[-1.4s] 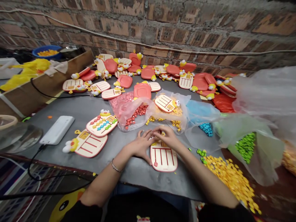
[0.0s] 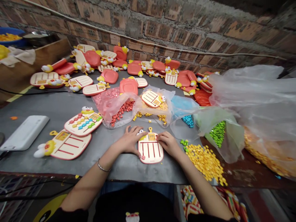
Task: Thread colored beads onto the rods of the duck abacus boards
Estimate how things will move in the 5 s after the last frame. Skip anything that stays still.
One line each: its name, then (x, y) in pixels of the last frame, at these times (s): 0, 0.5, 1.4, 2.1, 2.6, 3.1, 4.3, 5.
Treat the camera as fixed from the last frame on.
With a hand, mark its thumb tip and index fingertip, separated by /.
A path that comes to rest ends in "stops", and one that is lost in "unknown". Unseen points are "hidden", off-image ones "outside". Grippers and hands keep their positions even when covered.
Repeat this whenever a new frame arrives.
right hand: (159, 140)/(156, 142) (143, 152)/(143, 148) (154, 131)/(152, 132) (154, 142)/(151, 138) (136, 131)/(134, 131) (124, 120)/(120, 121) (158, 135)/(159, 138) (150, 142)/(152, 139)

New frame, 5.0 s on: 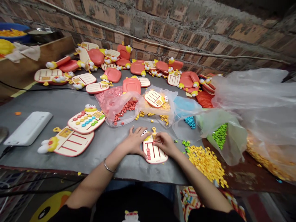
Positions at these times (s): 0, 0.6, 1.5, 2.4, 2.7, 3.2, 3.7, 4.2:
red bead: (154, 142) (148, 148) stops
right hand: (152, 142)/(155, 139) (126, 125)/(122, 124) (161, 136)/(161, 138) (162, 144)/(162, 145) (164, 144)/(163, 144) (163, 140)/(163, 140) (161, 140)/(158, 137) (161, 139)/(159, 140)

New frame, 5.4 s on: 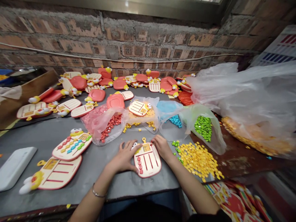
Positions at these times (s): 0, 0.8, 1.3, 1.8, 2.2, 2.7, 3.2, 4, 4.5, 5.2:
yellow bead: hidden hidden hidden hidden (152, 153) (149, 161) (145, 169) stops
left hand: (141, 171)/(142, 145) (141, 171)/(142, 145) (138, 169)/(144, 147) (144, 180)/(148, 153) (143, 178)/(146, 148) (142, 178)/(146, 148) (141, 180)/(146, 151) (141, 177)/(145, 149) (142, 179)/(145, 147) (142, 181)/(146, 148)
right hand: (152, 139)/(152, 144) (146, 133)/(141, 133) (148, 134)/(147, 134) (152, 148)/(151, 151) (151, 152)/(150, 147) (144, 160)/(143, 158) (152, 128)/(150, 132) (152, 149)/(150, 151) (143, 164)/(137, 152) (140, 108)/(140, 106)

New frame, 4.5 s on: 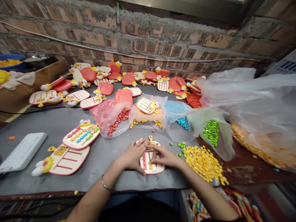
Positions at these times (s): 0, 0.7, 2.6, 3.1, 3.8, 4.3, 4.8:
cream duck abacus board with empty slots: (146, 106) (143, 102) (121, 98) stops
right hand: (150, 161)/(144, 149) (149, 106)/(149, 104) unknown

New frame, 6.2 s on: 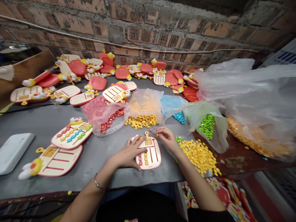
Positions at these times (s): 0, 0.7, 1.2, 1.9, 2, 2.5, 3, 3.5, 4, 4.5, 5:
yellow bead: (157, 135) (150, 145) (145, 152) stops
blue bead: hidden hidden hidden hidden hidden (171, 135) (166, 143) (161, 152) (155, 163) stops
left hand: (144, 171)/(146, 154) (143, 171)/(148, 146) (143, 172)/(149, 144) (142, 171)/(146, 151) stops
right hand: (157, 133)/(155, 133) (155, 144)/(153, 147) (149, 147)/(148, 146) (165, 116)/(161, 114) (166, 118)/(163, 117) (166, 135)/(165, 130) (155, 141)/(152, 141) (151, 150)/(150, 151) (170, 125)/(169, 125) (157, 141)/(154, 143) (153, 151)/(152, 154)

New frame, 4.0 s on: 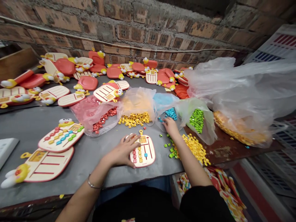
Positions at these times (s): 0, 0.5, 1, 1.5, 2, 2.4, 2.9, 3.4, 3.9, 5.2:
blue bead: hidden hidden hidden hidden hidden hidden hidden hidden (149, 136) (146, 148)
right hand: (163, 122)/(162, 121) (150, 137)/(148, 140) (146, 147)/(146, 150) (160, 120)/(159, 120) (149, 138)/(147, 139) (148, 139)/(147, 141) (145, 149)/(145, 151) (165, 119)/(163, 119) (150, 137)/(149, 137) (154, 137)/(152, 137)

